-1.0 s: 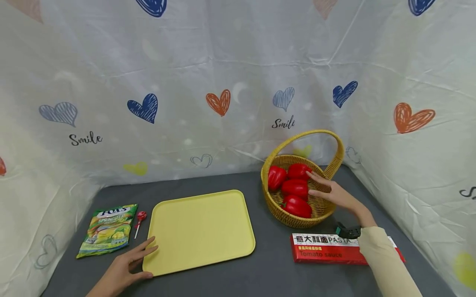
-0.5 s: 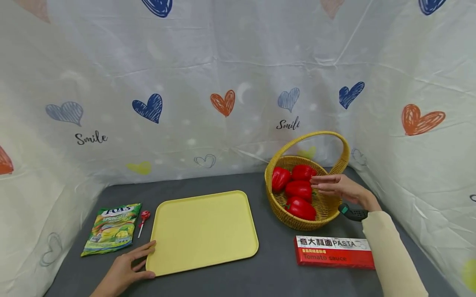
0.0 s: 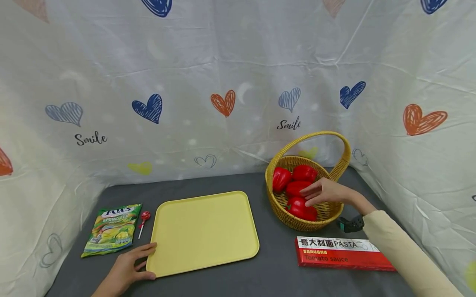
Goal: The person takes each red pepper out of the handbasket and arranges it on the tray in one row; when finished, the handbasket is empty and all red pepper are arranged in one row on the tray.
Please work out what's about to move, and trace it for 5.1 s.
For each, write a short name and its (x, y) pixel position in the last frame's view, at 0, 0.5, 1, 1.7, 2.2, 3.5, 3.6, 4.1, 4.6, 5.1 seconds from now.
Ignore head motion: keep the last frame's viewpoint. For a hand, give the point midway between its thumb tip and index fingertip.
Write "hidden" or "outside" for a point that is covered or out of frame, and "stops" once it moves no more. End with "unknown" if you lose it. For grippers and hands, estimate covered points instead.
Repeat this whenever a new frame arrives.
red bell pepper: (302, 210) (301, 209) (300, 208) (300, 203) (305, 199) (220, 206) (217, 205) (198, 202) (176, 202) (164, 202)
right hand: (302, 199) (295, 205) (295, 205) (306, 201) (312, 196) (226, 202) (222, 201) (203, 197) (180, 197) (168, 198)

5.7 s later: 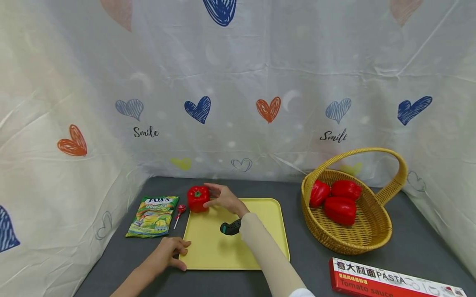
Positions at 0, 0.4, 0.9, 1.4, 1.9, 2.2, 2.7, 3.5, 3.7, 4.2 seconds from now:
right hand: (202, 195) (216, 196) (274, 204) (346, 213) (357, 204) (348, 216) (332, 217) (332, 215) (336, 210) (345, 210)

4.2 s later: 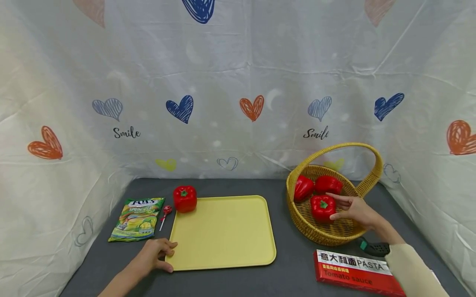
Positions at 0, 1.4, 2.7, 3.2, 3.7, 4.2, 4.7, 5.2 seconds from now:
red bell pepper: (323, 208) (284, 211) (230, 197) (211, 197) (206, 197) stops
right hand: (327, 204) (290, 208) (234, 193) (214, 193) (210, 192) (222, 189) (284, 204) (322, 195)

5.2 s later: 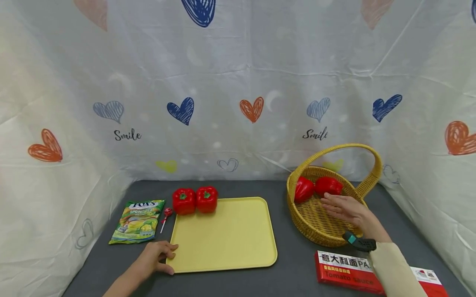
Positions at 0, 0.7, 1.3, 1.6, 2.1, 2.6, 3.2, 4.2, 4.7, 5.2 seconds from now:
red bell pepper: (303, 190) (302, 190) (303, 192) (303, 193) (304, 195) (317, 199) (308, 209) (250, 205) (238, 202) (230, 200)
right hand: (322, 196) (305, 189) (307, 190) (307, 191) (306, 191) (321, 194) (313, 202) (253, 200) (240, 198) (231, 196)

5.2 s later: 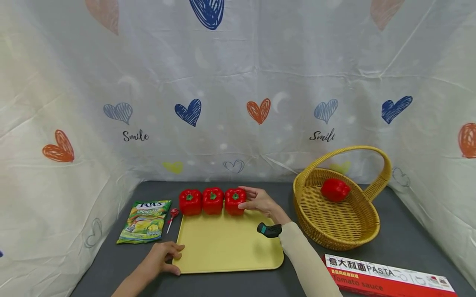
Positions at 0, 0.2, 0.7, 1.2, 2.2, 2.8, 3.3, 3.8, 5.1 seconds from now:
red bell pepper: (335, 190) (335, 190) (335, 190) (335, 190) (335, 190) (329, 202) (324, 213) (324, 214) (328, 199)
right hand: (237, 197) (236, 197) (236, 196) (254, 199) (343, 171) unknown

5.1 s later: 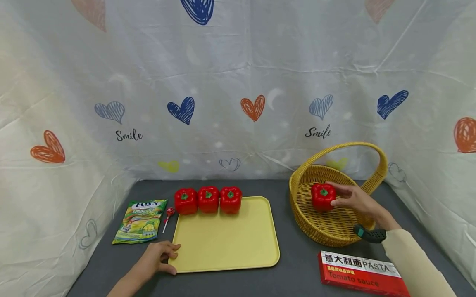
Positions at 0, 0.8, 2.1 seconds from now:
red bell pepper: (324, 196) (326, 206) (261, 204)
right hand: (328, 193) (331, 201) (263, 200)

